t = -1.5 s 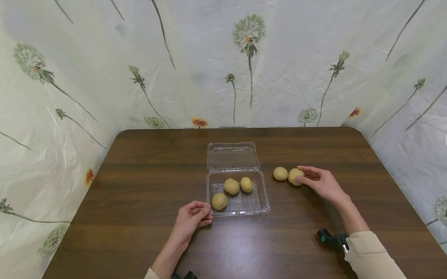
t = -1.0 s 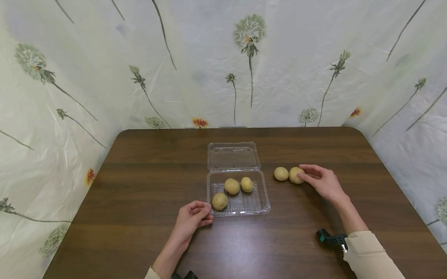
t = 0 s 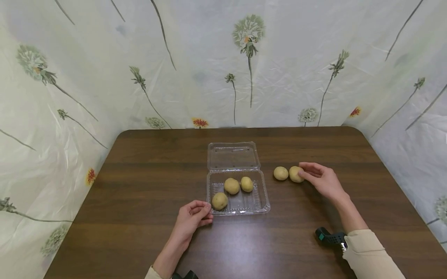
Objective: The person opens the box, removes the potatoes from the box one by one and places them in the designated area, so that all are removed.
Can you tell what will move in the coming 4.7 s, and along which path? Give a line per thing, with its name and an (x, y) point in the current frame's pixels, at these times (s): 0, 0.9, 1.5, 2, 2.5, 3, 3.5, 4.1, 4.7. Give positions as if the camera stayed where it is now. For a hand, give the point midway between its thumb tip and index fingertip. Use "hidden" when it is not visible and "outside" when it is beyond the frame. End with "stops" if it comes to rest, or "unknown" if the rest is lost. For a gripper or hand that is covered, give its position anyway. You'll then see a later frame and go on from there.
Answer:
right hand: (305, 167) (314, 174) (312, 181) (305, 187) (300, 189) (293, 190) (286, 190) (277, 190) (267, 187)

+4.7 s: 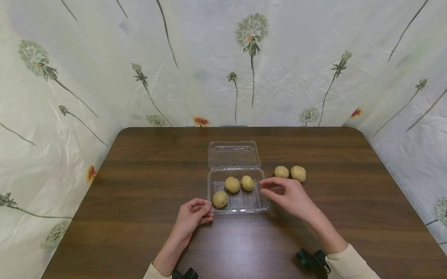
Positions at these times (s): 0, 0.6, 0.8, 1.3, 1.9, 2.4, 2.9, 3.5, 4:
right hand: (268, 186) (258, 183) (255, 182) (252, 181) (250, 182) (249, 184) (250, 182) (255, 181) (262, 182)

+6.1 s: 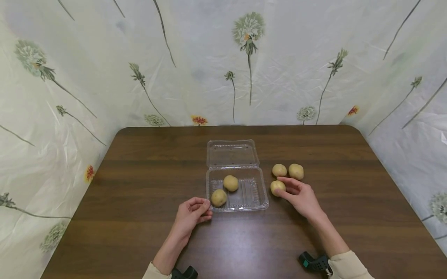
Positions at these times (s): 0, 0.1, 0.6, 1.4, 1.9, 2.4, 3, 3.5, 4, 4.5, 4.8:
right hand: (283, 183) (283, 183) (284, 182) (289, 181) (294, 182) (298, 192) (290, 203) (282, 206) (274, 201) (255, 195) (246, 192)

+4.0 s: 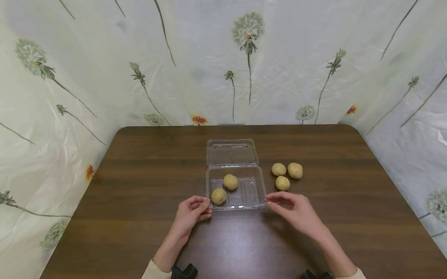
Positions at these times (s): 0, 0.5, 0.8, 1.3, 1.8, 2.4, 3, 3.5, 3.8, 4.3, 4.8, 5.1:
yellow potato: (219, 197) (219, 197) (219, 197) (219, 197) (219, 197) (217, 196) (219, 193) (224, 193) (229, 196) (235, 197) (243, 198) (248, 197)
right hand: (274, 200) (255, 193) (246, 191) (234, 190) (228, 190) (223, 191) (226, 189) (231, 189) (236, 191) (242, 192) (250, 193) (255, 193)

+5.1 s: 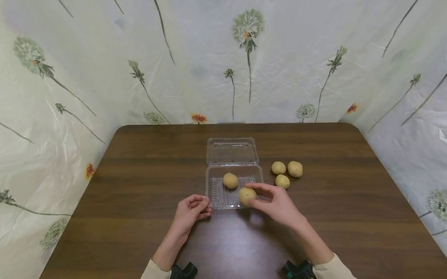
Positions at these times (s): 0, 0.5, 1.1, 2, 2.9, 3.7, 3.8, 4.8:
yellow potato: (248, 196) (254, 198) (262, 200) (273, 203) (285, 203) (292, 200) (293, 200) (305, 192)
right hand: (254, 192) (261, 193) (269, 195) (280, 198) (292, 197) (299, 194) (300, 192) (311, 186)

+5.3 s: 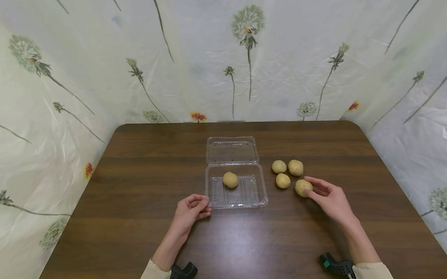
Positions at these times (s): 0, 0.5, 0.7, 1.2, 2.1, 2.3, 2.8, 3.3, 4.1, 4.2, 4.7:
right hand: (310, 182) (308, 180) (308, 179) (307, 177) (313, 187) (310, 191) (286, 198) (276, 195) (262, 189) (259, 188) (251, 185)

